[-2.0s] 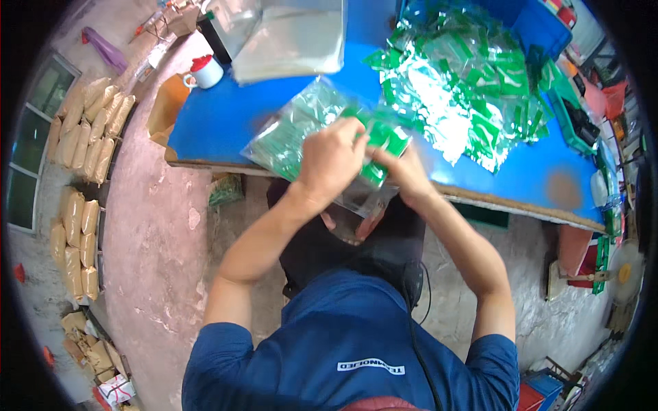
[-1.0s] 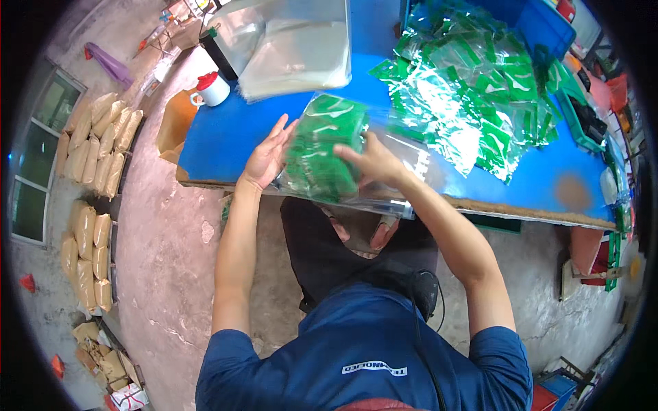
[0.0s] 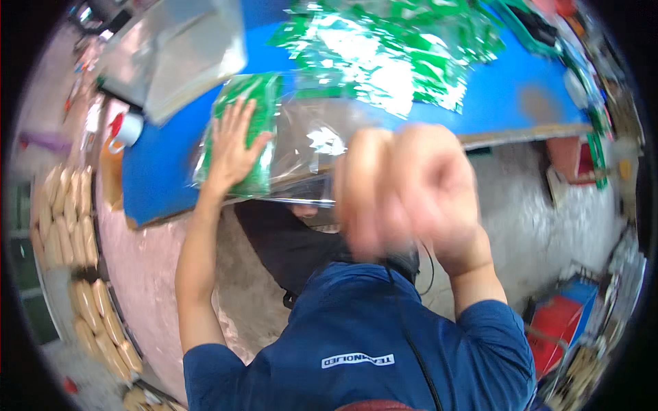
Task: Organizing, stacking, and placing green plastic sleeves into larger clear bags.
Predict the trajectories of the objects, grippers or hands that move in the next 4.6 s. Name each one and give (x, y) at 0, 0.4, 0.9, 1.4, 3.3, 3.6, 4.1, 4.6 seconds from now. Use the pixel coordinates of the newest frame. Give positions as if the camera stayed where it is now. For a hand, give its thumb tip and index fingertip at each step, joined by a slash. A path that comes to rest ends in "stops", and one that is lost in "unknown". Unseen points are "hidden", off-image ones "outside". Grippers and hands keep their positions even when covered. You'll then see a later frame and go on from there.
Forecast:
stack of green plastic sleeves: (250, 108) (258, 107) (220, 116) (208, 122) stops
large clear plastic bag: (272, 139) (279, 147) (225, 163) (213, 167) stops
bundle of green-edged clear sleeves: hidden hidden hidden (338, 152) (300, 170) (306, 170) (305, 177) (315, 178)
left hand: (265, 136)/(246, 102) (252, 149)/(249, 112) (215, 164)/(217, 131) (333, 170)/(356, 169) (308, 192)/(310, 180) (315, 193)/(315, 183) (312, 195)/(314, 182) (316, 203)/(320, 189)
right hand: (427, 203)/(406, 213) (446, 315)/(444, 315) (426, 72)/(427, 54) (369, 150)/(370, 139) (342, 163)/(335, 147) (306, 113)/(305, 100) (323, 148)/(309, 133) (344, 137)/(339, 114)

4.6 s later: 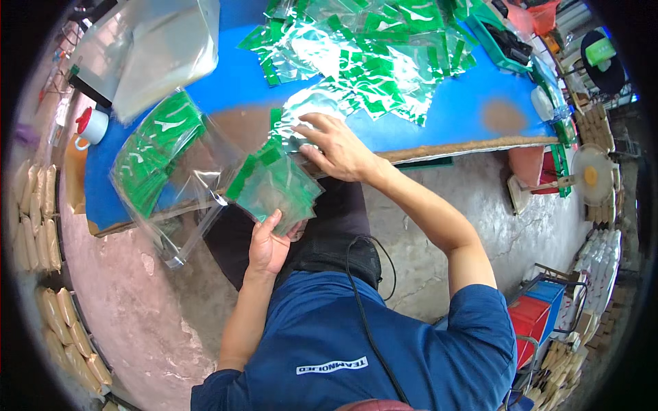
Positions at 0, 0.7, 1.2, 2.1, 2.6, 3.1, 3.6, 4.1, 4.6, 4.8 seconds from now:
bundle of green-edged clear sleeves: (273, 188) (270, 190) (272, 181) (267, 203) (252, 199) (261, 193) (270, 180) (266, 189) stops
left hand: (275, 213)/(279, 199) (280, 209)/(282, 197) (280, 203)/(278, 191) (261, 225)/(276, 200) (248, 226)/(256, 203) (259, 221)/(272, 205) (271, 214)/(269, 194) (264, 221)/(266, 199) (266, 213)/(275, 199) (264, 218)/(272, 201)
right hand: (304, 147)/(300, 123) (326, 152)/(322, 134) (340, 129)/(360, 100) (345, 113)/(346, 111) (303, 169)/(304, 152) (310, 92)/(324, 86) (294, 88)/(308, 72) (314, 173)/(310, 140) (352, 123)/(365, 119) (344, 146)/(362, 132)

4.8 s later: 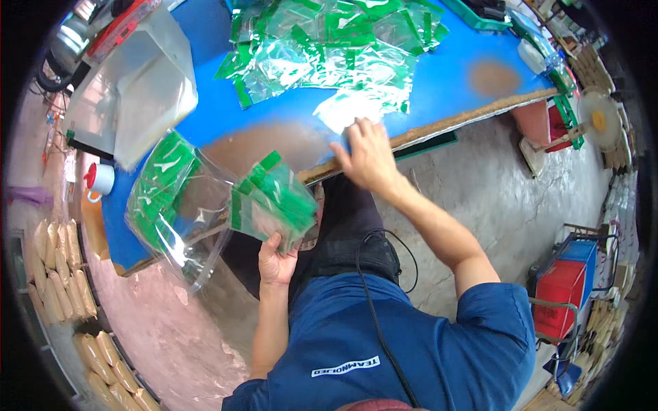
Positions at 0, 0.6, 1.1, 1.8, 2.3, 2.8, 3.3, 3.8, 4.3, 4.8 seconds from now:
bundle of green-edged clear sleeves: (272, 201) (283, 201) (251, 209) (255, 208) (259, 209) (264, 206) (272, 198) (271, 196) (252, 220) (262, 201)
left hand: (272, 232)/(279, 214) (278, 231)/(283, 213) (260, 240)/(260, 215) (259, 241)/(262, 215) (262, 246)/(266, 222) (268, 239)/(270, 213) (284, 228)/(283, 203) (277, 227)/(281, 203) (251, 251)/(269, 213) (266, 226)/(269, 204)
right hand: (334, 147)/(349, 129) (300, 78)/(297, 56) (308, 135)/(289, 116) (308, 168)/(298, 158) (312, 165)/(310, 134) (312, 177)/(288, 167) (313, 170)/(296, 159) (316, 142)/(311, 130) (293, 181)/(284, 163) (299, 179)/(283, 171)

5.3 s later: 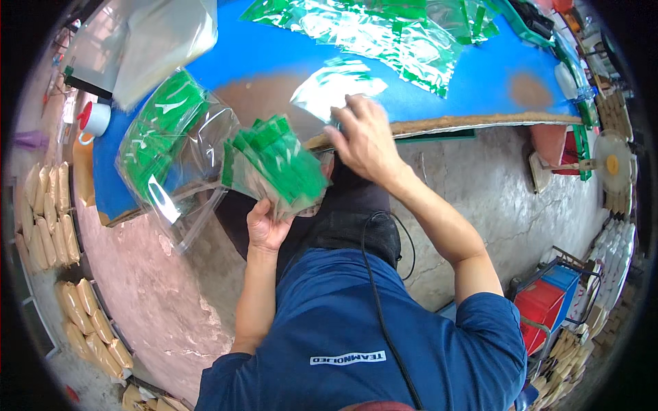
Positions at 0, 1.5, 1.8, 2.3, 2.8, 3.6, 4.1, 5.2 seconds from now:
bundle of green-edged clear sleeves: (275, 166) (278, 162) (263, 164) (263, 168) (271, 162) (270, 88) (298, 75) (311, 98)
left hand: (265, 202)/(276, 176) (264, 201)/(277, 175) (257, 208)/(266, 181) (261, 208)/(271, 180) (271, 200)/(277, 170) (280, 138)/(272, 100) (308, 118)/(270, 59) (329, 143)/(302, 90)
right hand: (330, 130)/(337, 112) (314, 41)/(322, 37) (295, 126)/(301, 118) (296, 131)/(293, 123) (316, 143)/(308, 132) (351, 97)/(348, 50) (306, 124)/(318, 55) (320, 153)/(320, 92)

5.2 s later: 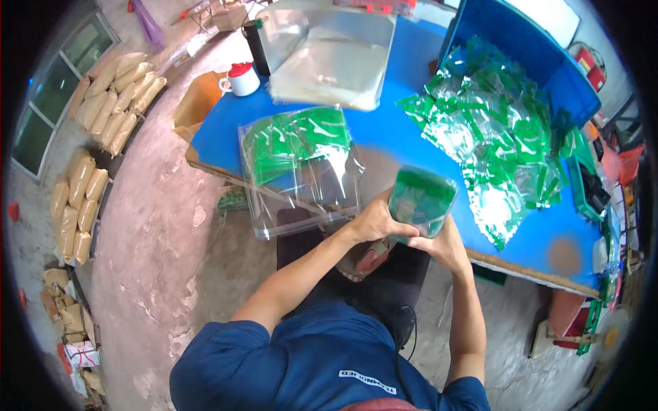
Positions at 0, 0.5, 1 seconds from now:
bundle of green-edged clear sleeves: (422, 200) (457, 186) (450, 207)
left hand: (418, 237)/(419, 191) (440, 210)/(435, 191) (441, 233)/(437, 191)
right hand: (406, 240)/(426, 199) (454, 208)/(450, 195) (458, 226)/(497, 163)

